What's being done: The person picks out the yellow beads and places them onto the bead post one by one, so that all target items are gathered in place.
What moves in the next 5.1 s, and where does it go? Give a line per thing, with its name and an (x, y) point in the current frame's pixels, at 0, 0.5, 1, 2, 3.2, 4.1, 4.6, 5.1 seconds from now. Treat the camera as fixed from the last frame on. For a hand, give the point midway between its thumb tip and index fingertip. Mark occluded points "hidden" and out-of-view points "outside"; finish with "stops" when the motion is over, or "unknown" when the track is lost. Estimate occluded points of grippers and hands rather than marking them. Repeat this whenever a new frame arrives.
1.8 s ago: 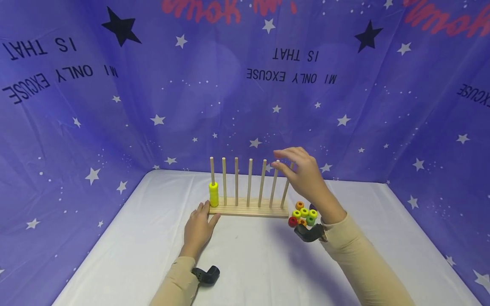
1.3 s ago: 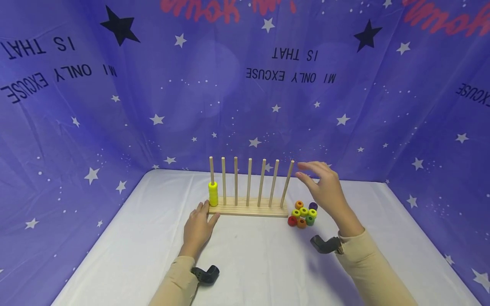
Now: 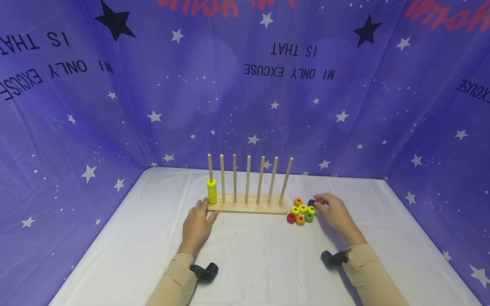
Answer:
yellow bead: (312, 210) (311, 210) (311, 210) (318, 213) (323, 205) (320, 178) (312, 160) (299, 149)
right hand: (315, 201) (313, 206) (312, 208) (317, 213) (319, 206) (316, 178) (309, 160) (295, 149)

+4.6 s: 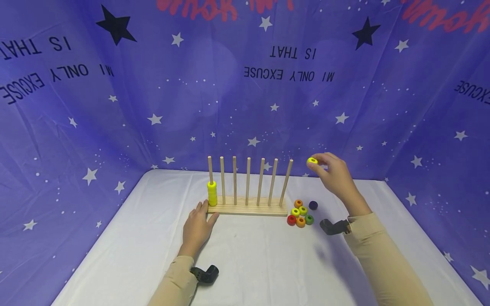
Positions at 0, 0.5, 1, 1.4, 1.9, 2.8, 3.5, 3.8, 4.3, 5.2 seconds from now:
yellow bead: (312, 162) (298, 151) (282, 146) (263, 145) (235, 149) (210, 153) (209, 155) stops
right hand: (309, 162) (295, 151) (278, 147) (258, 146) (231, 150) (204, 154) (204, 156) stops

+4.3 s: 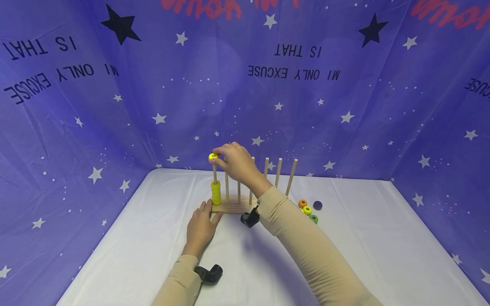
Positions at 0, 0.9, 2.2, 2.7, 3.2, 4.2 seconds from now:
yellow bead: (213, 157) (213, 158) (215, 179) stops
right hand: (209, 158) (209, 159) (229, 147) (261, 144) (296, 147) (307, 191)

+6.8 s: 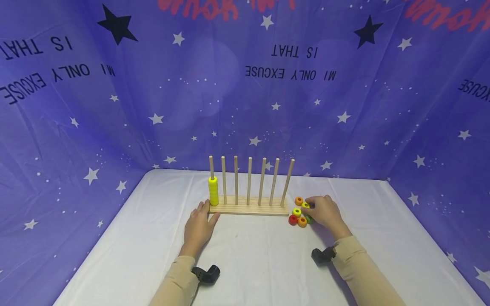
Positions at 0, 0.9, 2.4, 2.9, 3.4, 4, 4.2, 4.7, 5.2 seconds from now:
yellow bead: (305, 206) (310, 189) (286, 145) (261, 146) (235, 146) (210, 153) (210, 155) (210, 157) (211, 160)
right hand: (303, 207) (307, 188) (283, 145) (256, 147) (231, 149) (206, 154) (205, 156) (206, 157) (206, 160)

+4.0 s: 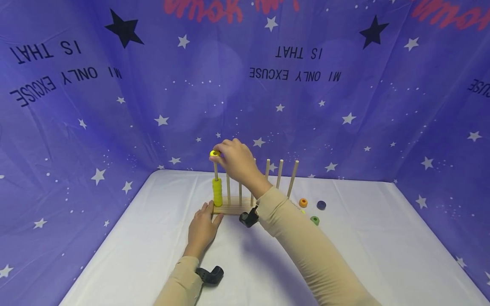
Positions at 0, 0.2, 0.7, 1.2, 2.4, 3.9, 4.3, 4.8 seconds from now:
yellow bead: (214, 154) (214, 157) (214, 158) (215, 161) (216, 176) stops
right hand: (210, 155) (210, 158) (210, 159) (210, 162) (225, 151) (304, 163) (306, 182) (302, 205)

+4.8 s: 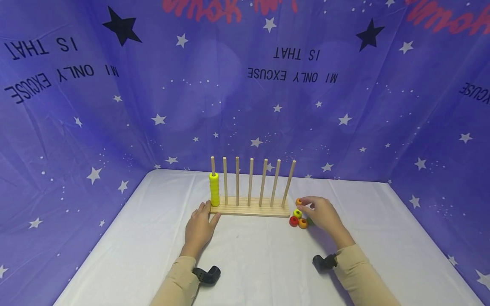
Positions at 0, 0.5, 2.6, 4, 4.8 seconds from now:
yellow bead: (297, 214) (296, 213) (309, 164) (253, 145) (216, 152)
right hand: (299, 204) (296, 212) (306, 165) (249, 146) (213, 152)

